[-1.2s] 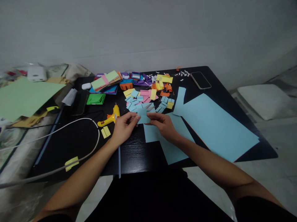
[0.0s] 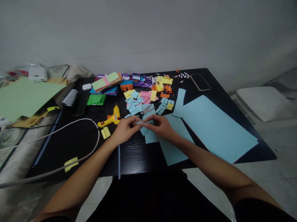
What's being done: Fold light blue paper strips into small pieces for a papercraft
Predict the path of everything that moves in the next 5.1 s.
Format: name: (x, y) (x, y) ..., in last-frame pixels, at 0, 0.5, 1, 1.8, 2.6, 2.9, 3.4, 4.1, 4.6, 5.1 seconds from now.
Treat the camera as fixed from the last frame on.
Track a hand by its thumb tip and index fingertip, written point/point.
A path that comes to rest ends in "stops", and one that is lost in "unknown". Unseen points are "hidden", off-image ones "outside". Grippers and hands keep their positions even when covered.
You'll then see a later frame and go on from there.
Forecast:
small light blue paper strip: (143, 126) (143, 127) (143, 126) (143, 125) (142, 125) (141, 125) (141, 120) (139, 124) stops
left hand: (143, 124)/(142, 125) (142, 122)/(142, 121) (141, 124)/(142, 123) (143, 123)/(143, 123) (143, 123)/(142, 123) (143, 124)/(141, 125) (143, 122)/(139, 115) (143, 122)/(139, 118) (144, 124)/(140, 116) (144, 126)/(141, 116)

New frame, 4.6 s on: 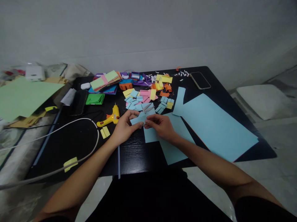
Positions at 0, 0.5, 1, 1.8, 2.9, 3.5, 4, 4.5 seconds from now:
small light blue paper strip: (138, 121) (138, 122) (140, 123) (142, 123) (142, 122) (142, 123) stops
left hand: (144, 123)/(139, 115) (144, 125)/(140, 116) (144, 125)/(143, 119) (141, 121)/(142, 121) (142, 119)/(141, 121) (142, 119)/(139, 119) (142, 122)/(141, 121) (142, 121)/(141, 117)

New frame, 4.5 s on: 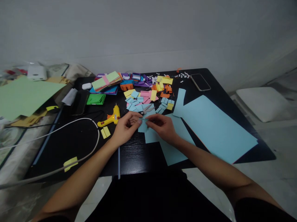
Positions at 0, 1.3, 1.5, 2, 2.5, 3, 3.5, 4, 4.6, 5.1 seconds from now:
small light blue paper strip: (143, 125) (143, 127) (142, 126) (144, 126) (145, 125) (144, 126) (144, 120) (144, 116) (143, 121) (144, 124)

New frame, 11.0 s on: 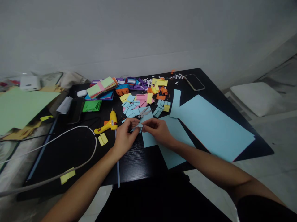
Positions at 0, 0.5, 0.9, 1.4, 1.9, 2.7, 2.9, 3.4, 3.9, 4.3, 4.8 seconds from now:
small light blue paper strip: (140, 126) (140, 124) (141, 123) (140, 124) (142, 121) (142, 120) (143, 120) stops
right hand: (141, 127)/(141, 125) (140, 129)/(141, 124) (142, 124)/(144, 122) (143, 127)/(141, 121) (143, 127)/(143, 117) (144, 125)/(143, 121) (144, 124)/(145, 123) (144, 125)/(144, 123) (144, 126)/(143, 127) stops

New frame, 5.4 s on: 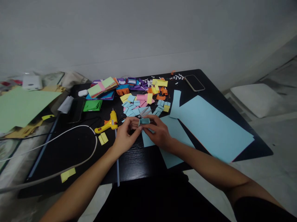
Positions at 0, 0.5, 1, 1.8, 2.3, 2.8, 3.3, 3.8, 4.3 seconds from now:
small light blue paper strip: (144, 121) (143, 122) (144, 123) (143, 123) (143, 125) (143, 124) (141, 124) (140, 125) (141, 127)
right hand: (144, 126)/(140, 127) (143, 127)/(144, 115) (143, 126)/(142, 122) (141, 126)/(141, 123) (141, 127)/(141, 123) (140, 127)/(142, 123) (140, 127)/(143, 122) (141, 126)/(140, 122) (148, 122)/(143, 124)

